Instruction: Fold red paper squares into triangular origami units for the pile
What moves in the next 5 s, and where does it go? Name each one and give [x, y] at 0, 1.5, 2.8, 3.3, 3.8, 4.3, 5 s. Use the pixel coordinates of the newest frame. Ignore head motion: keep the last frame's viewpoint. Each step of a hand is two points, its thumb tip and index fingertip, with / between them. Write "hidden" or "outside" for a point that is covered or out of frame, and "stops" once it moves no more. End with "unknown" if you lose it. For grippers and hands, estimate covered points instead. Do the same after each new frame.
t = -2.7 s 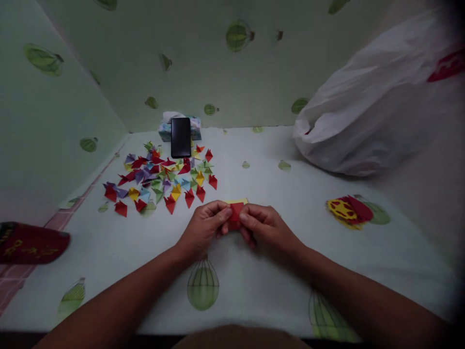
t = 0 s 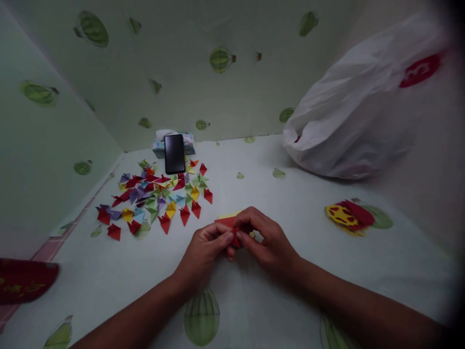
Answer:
left hand: [237, 233]/[236, 241] [233, 232]/[231, 231] [231, 235]/[229, 231] [232, 236]/[231, 235] [234, 235]/[231, 234] [230, 234]/[226, 231] [229, 236]/[227, 244]
right hand: [239, 232]/[237, 234] [236, 233]/[240, 242] [233, 236]/[237, 242] [233, 236]/[237, 240] [232, 237]/[237, 241] [233, 236]/[237, 243] [235, 238]/[238, 247]

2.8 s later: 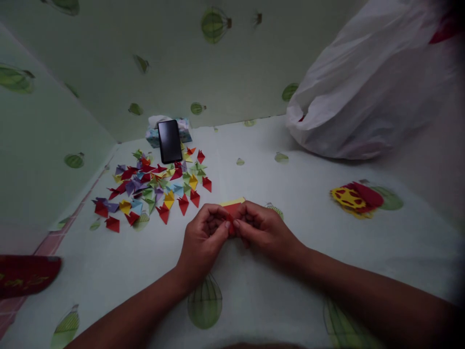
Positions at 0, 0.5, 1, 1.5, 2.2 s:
left hand: [231, 222]/[228, 218] [232, 223]/[231, 222] [234, 222]/[231, 222] [230, 221]/[225, 219] [229, 223]/[228, 232]

